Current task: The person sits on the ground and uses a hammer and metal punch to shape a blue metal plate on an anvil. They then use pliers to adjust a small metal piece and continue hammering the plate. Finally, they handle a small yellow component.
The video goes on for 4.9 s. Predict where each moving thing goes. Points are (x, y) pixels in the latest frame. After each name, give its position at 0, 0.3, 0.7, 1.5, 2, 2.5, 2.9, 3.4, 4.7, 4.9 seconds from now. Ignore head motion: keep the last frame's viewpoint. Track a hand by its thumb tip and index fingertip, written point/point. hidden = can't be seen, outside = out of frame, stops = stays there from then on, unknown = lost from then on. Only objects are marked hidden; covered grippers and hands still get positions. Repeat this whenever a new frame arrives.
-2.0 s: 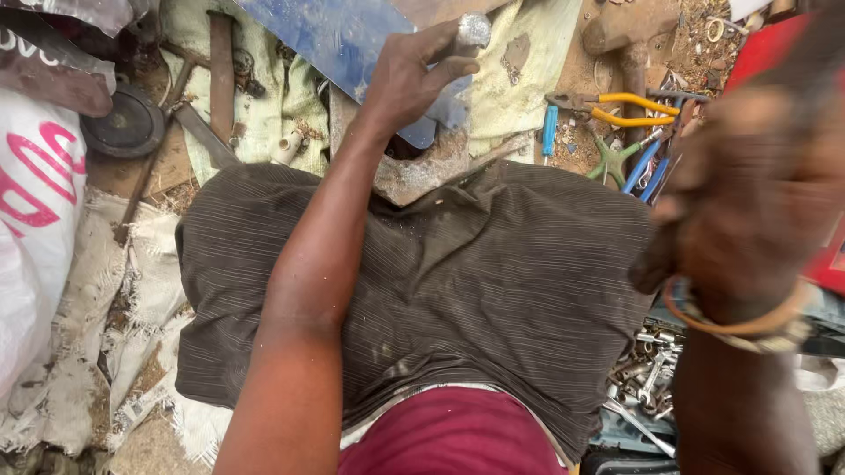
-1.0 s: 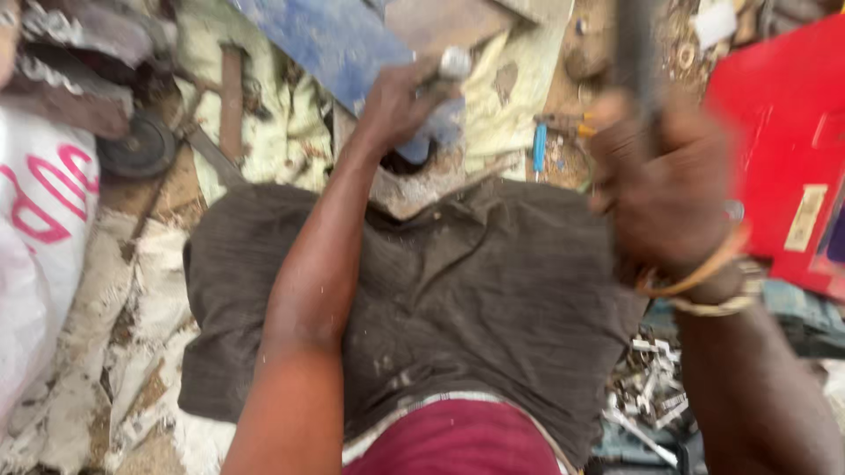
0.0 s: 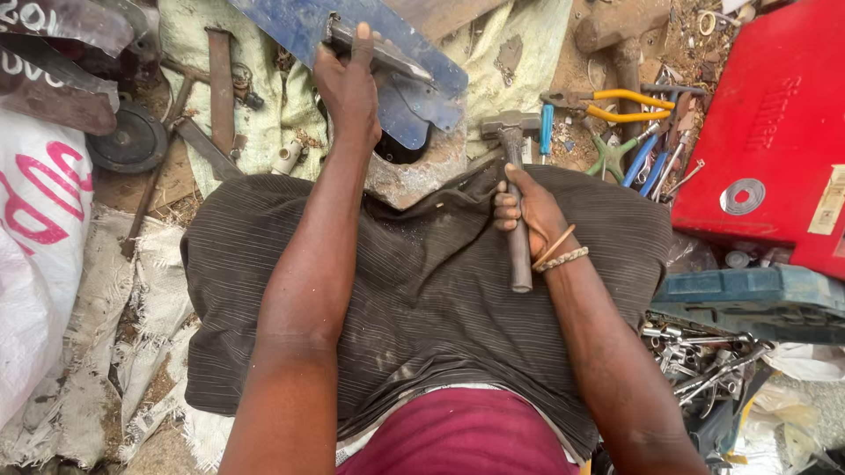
steel-handled hammer: (514, 178) (524, 182) (520, 161) (499, 186) (499, 190) (500, 185) (620, 130) (490, 125) (478, 157) (479, 156)
metal punch: (380, 53) (411, 46) (441, 71) (262, 48) (311, 68) (307, 79) (296, 62) (297, 56) (428, 29) (429, 32)
long blue metal plate: (337, 33) (337, 33) (337, 33) (372, 43) (382, 42) (378, 43) (373, 50) (357, 43) (295, 37) (295, 37)
left hand: (368, 28)/(365, 38) (402, 30)/(392, 31) (466, 64)/(432, 50) (304, 29)/(264, 35) (340, 40)/(322, 29) (330, 52)/(301, 41) (331, 56)/(309, 56) (329, 61)/(294, 48) (455, 45)/(454, 23) (456, 45)/(454, 25)
right hand: (511, 167)/(508, 188) (509, 170)/(507, 190) (499, 191)/(502, 204) (487, 181)/(487, 195) (485, 184)/(485, 200) (486, 180)/(488, 195) (574, 187)/(562, 185) (475, 166)/(486, 185) (466, 181)/(477, 195) (465, 181)/(478, 198)

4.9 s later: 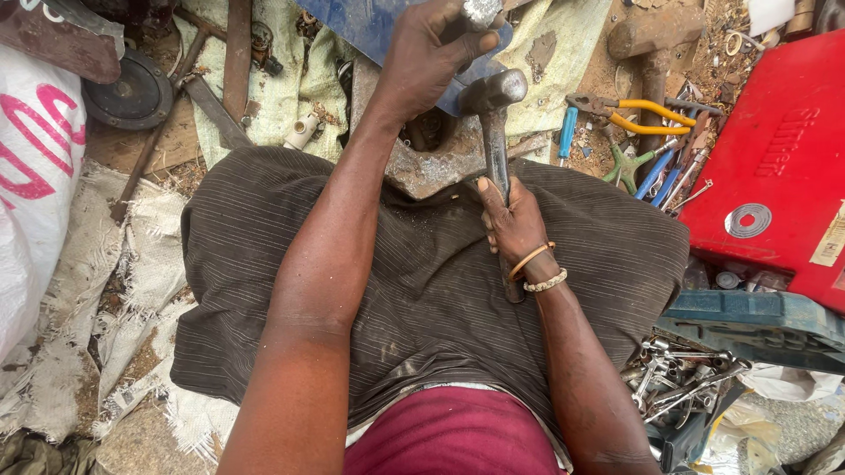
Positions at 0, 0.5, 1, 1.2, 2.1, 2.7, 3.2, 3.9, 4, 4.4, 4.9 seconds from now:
steel-handled hammer: (496, 158) (498, 158) (531, 159) (738, 229) (570, 99) (589, 110) (573, 113) (599, 124) (593, 157) (532, 172) outside
metal punch: (470, 22) (473, 25) (472, 25) (473, 26) (489, 29) (486, 38) (488, 33) (456, 11) (445, 18) (444, 26) (487, 47)
left hand: (497, 41)/(496, 19) (498, 45)/(495, 27) (499, 56)/(491, 33) (493, 56)/(488, 19) (498, 69)/(497, 54) (513, 52)/(503, 46) (498, 59)/(501, 47) (475, 37)/(456, 40) (462, 19)/(447, 22) (465, 35)/(450, 38) (493, 67)/(490, 59)
right hand: (480, 182)/(489, 200) (482, 184)/(490, 200) (516, 185)/(517, 205) (794, 183)/(752, 174) (549, 149)/(562, 165) (571, 165)/(574, 176) (548, 162)/(568, 179) (576, 157)/(569, 187) (572, 166)/(563, 195) (526, 161)/(519, 186) (834, 227)/(778, 213)

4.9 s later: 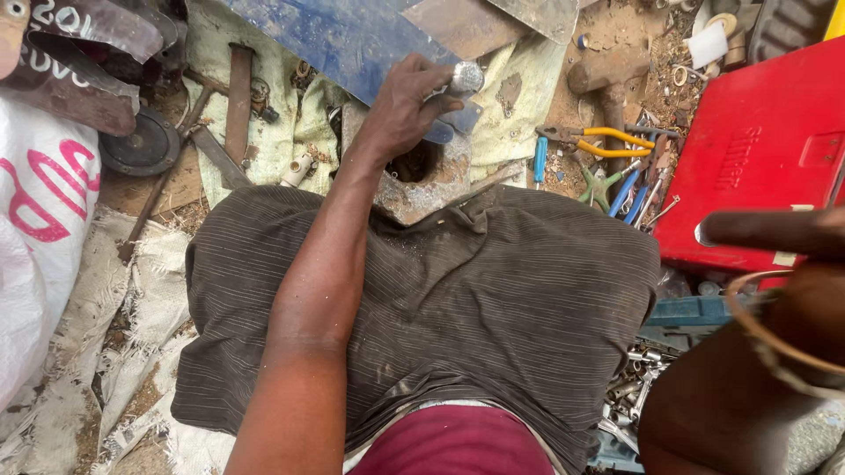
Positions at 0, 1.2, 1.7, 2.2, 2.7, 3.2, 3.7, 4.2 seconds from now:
steel-handled hammer: (799, 231) (549, 176) (602, 128) (512, 186) (478, 196) stops
metal punch: (457, 82) (452, 75) (463, 76) (331, 49) (313, 85) (289, 147) stops
blue-handled screwdriver: (540, 168) (540, 168) (540, 168) (540, 168) (564, 140) (586, 107) (508, 39) (486, 63)
left hand: (463, 98)/(460, 91) (459, 91)/(460, 80) (465, 104)/(464, 91) (331, 33)/(333, 57) (318, 67)/(299, 72) (423, 133)/(396, 54) (431, 139)/(396, 58) (438, 142)/(406, 61)
right hand: (753, 209)/(712, 202) (542, 182)/(530, 210) (539, 123)/(545, 143) (510, 173)/(505, 194) (527, 149)/(533, 148) (572, 124)/(588, 112) (518, 26)/outside outside/(519, 10)

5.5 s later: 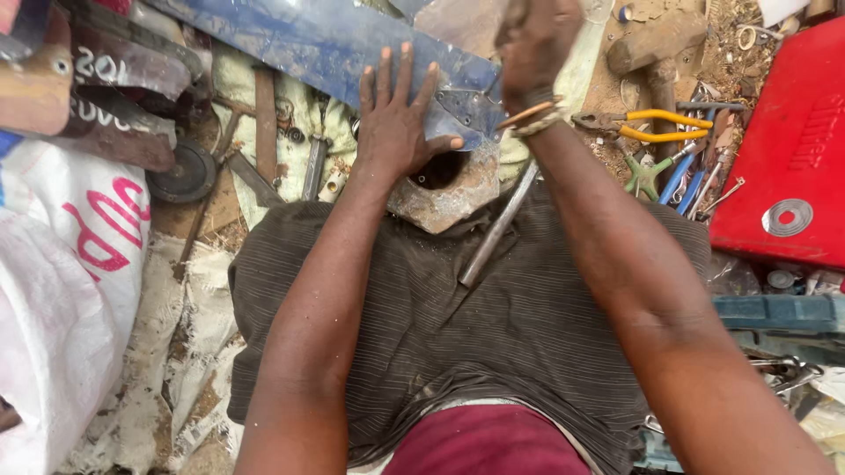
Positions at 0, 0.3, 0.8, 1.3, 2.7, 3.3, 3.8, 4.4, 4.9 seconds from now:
long blue metal plate: (317, 50) (341, 32) (371, 72) (339, 112) (376, 261) (337, 210) (372, 220) (332, 200) (335, 189)
yellow-handled pliers: (644, 124) (644, 124) (666, 141) (696, 311) (576, 226) (482, 208) (536, 213) (524, 215) (484, 197)
left hand: (458, 145)/(429, 60) (454, 106)/(446, 8) (433, 101)/(422, 60) (445, 84)/(437, 86) (506, 138)/(480, 97) (471, 59)/(431, 85) (447, 131)/(457, 110) (451, 73)/(401, 103) (444, 61)/(403, 85)
right hand: outside/(521, 26) (584, 90)/(581, 128) (659, 140)/(665, 125) (622, 333)/(624, 238) (552, 211)/(543, 210) (454, 220)/(462, 191) (512, 196)/(504, 193) (494, 200)/(497, 214) (460, 206)/(472, 208)

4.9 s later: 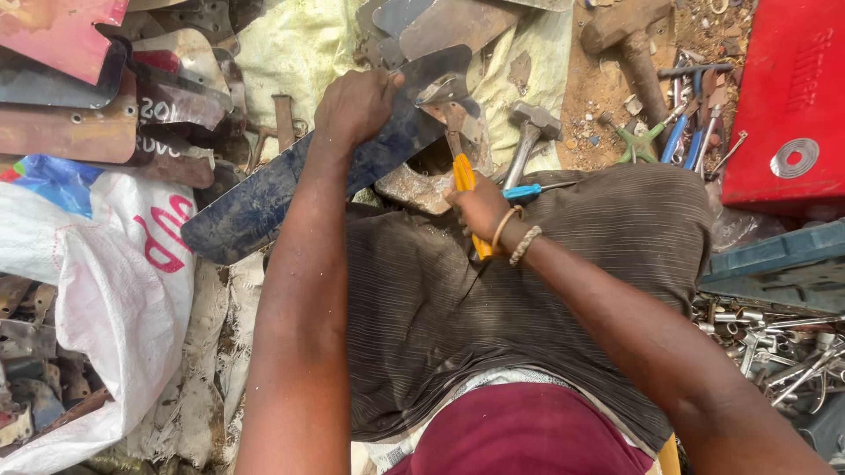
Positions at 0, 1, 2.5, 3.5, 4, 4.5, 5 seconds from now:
long blue metal plate: (323, 161) (374, 161) (377, 125) (362, 108) (339, 96) (398, 96) (401, 144)
yellow-handled pliers: (463, 174) (566, 115) (531, 94) stops
small rusty metal bracket: (437, 95) (489, 127) (451, 181) (462, 171) (483, 166) (485, 158) (465, 170)
left hand: (406, 67)/(382, 94) (497, 142)/(493, 130) (443, 194)/(431, 199) (445, 186)/(446, 187) (490, 201)/(482, 196) (465, 198)/(466, 183) (450, 185)/(450, 159)
right hand: (448, 188)/(462, 192) (546, 111)/(567, 94) (485, 156)/(479, 156) (510, 145)/(512, 128) (511, 146)/(511, 125) (532, 132)/(528, 142) (543, 135)/(534, 136)

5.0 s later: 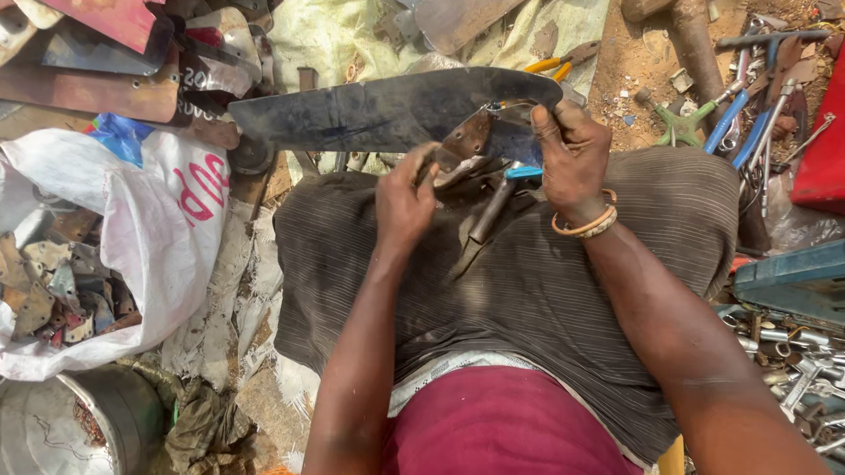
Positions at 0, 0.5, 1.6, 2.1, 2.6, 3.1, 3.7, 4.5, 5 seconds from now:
long blue metal plate: (396, 113) (382, 110) (368, 117) (360, 130) (365, 127) (369, 124) (370, 118) (375, 124) (384, 125)
blue-handled screwdriver: (533, 172) (533, 172) (533, 172) (512, 121) (424, 147) (451, 126) (518, 133) (574, 138) (574, 138)
small rusty metal bracket: (461, 142) (460, 135) (443, 132) (449, 132) (462, 139) (487, 118) (480, 104) (508, 99) (530, 95)
left hand: (444, 156)/(446, 131) (438, 156)/(430, 133) (416, 143)/(397, 133) (445, 129)/(438, 111) (462, 130)/(451, 144) (481, 150)/(478, 129) (491, 167)/(481, 111) (491, 167)/(465, 108) (480, 147)/(463, 115)
right hand: (541, 108)/(535, 110) (543, 90)/(556, 126) (533, 87)/(532, 88) (581, 106)/(581, 91) (483, 192)/(464, 188) (489, 140)/(494, 124) (491, 135)/(512, 106) (449, 107)/(438, 106) (547, 84)/(554, 81)

